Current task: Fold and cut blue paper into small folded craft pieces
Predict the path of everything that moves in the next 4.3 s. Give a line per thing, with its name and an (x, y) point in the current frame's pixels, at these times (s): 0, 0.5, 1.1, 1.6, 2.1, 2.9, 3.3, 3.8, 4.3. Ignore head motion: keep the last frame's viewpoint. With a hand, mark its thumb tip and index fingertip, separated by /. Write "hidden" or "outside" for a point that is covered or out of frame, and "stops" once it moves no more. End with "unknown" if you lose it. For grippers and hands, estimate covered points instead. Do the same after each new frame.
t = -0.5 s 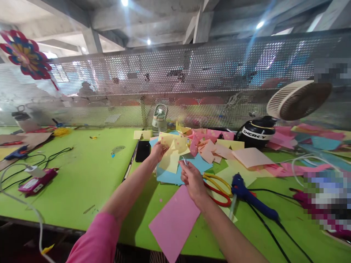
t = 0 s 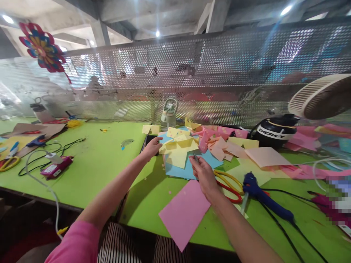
stack of blue paper sheets: (184, 166) (184, 166) (184, 166) (184, 166) (184, 166) (184, 166) (183, 163) (181, 156) (182, 156)
dark blue hot glue gun: (261, 196) (261, 196) (261, 196) (261, 196) (261, 196) (253, 184) stops
left hand: (163, 139)/(162, 138) (157, 185)/(160, 184) outside/(220, 211) outside outside (174, 215)/(182, 207) (163, 169)/(161, 165) (180, 243)/(182, 210) (184, 239)/(186, 213)
right hand: (190, 157)/(187, 155) (191, 163)/(190, 161) (214, 141)/(212, 131) outside (258, 195)/(257, 184) (252, 180)/(247, 172) (184, 177)/(182, 170) (188, 153)/(189, 157) (187, 150)/(188, 154)

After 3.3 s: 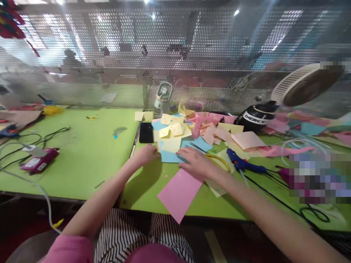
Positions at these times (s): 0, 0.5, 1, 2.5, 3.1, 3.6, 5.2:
stack of blue paper sheets: (178, 148) (176, 142) (176, 142) (175, 137) (175, 136) (180, 133) (175, 146)
left hand: (159, 155)/(157, 151) (179, 216)/(179, 190) (181, 213)/(183, 191) (172, 190)/(179, 183) (174, 200)/(180, 182) (166, 160)/(161, 150) (152, 151)/(154, 138)
right hand: (180, 161)/(177, 154) (184, 138)/(185, 142) (183, 136)/(183, 139) (181, 152)/(183, 146) (183, 146)/(186, 141) (189, 140)/(193, 140) (166, 154)/(166, 156)

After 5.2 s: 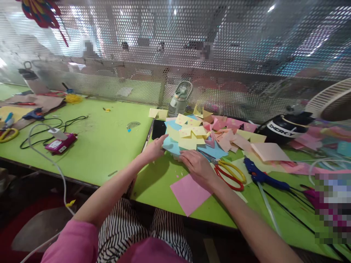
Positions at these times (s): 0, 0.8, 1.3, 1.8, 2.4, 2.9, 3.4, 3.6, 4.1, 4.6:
large blue paper sheet: (172, 147) (184, 153) (176, 171) (180, 187) (185, 194) (171, 177) (170, 170) (169, 169) (164, 181) (163, 181)
left hand: (165, 150)/(167, 138) (158, 161)/(165, 160) (140, 186)/(149, 186) (149, 199)/(156, 197) (174, 210)/(180, 201) (162, 198)/(166, 196) (161, 173)/(156, 176) (161, 171)/(157, 173) (155, 179)/(149, 180) (154, 178)/(148, 183)
right hand: (180, 156)/(178, 157) (184, 139)/(187, 136) (209, 231)/(191, 194) (208, 208)/(201, 197) (224, 210)/(214, 204) (206, 203)/(202, 200) (211, 193)/(213, 195) (211, 192)/(212, 193) (209, 206)/(213, 210) (209, 205)/(217, 212)

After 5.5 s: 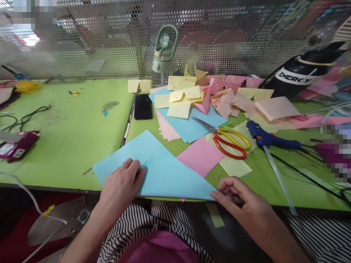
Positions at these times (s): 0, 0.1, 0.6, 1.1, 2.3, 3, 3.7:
large blue paper sheet: (154, 170) (154, 171) (151, 175) (154, 178) (158, 185) (163, 201) (162, 203)
left hand: (141, 168)/(137, 173) (141, 171)/(137, 176) (136, 174)/(130, 178) (150, 167)/(154, 151) (168, 161)/(159, 157) (163, 174)/(156, 173) (159, 179)/(152, 174)
right hand: (211, 189)/(218, 190) (212, 198)/(214, 187) (207, 216)/(210, 224) (202, 215)/(207, 214) (242, 170)/(231, 153) (250, 173)/(243, 178) (258, 174)/(246, 171)

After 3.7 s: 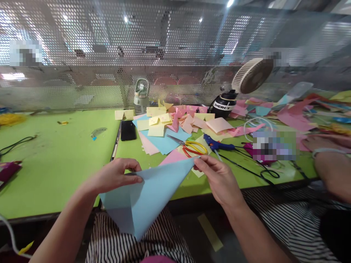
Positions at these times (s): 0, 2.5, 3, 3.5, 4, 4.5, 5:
large blue paper sheet: (145, 194) (132, 183) (133, 169) (125, 168) stops
left hand: (142, 178)/(137, 177) (129, 161)/(129, 159) (140, 150)/(141, 149) (148, 166)/(141, 161) (158, 182)/(142, 160) stops
right hand: (194, 159)/(193, 161) (176, 182)/(179, 185) (177, 182)/(182, 187) (177, 182)/(182, 188) (177, 182)/(181, 187) (164, 194)/(161, 182) (181, 179)/(178, 180)

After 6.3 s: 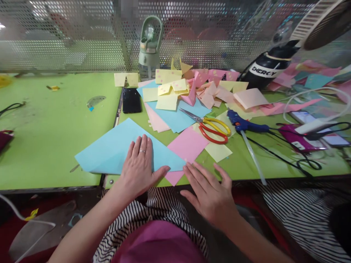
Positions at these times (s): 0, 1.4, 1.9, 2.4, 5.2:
large blue paper sheet: (127, 148) (139, 146) (157, 146) (154, 146) (183, 205)
left hand: (169, 166)/(149, 139) (153, 174)/(135, 140) (167, 196)/(156, 156) (149, 194)/(138, 160) (146, 159)/(152, 157)
right hand: (182, 186)/(180, 169) (172, 181)/(174, 160) unknown

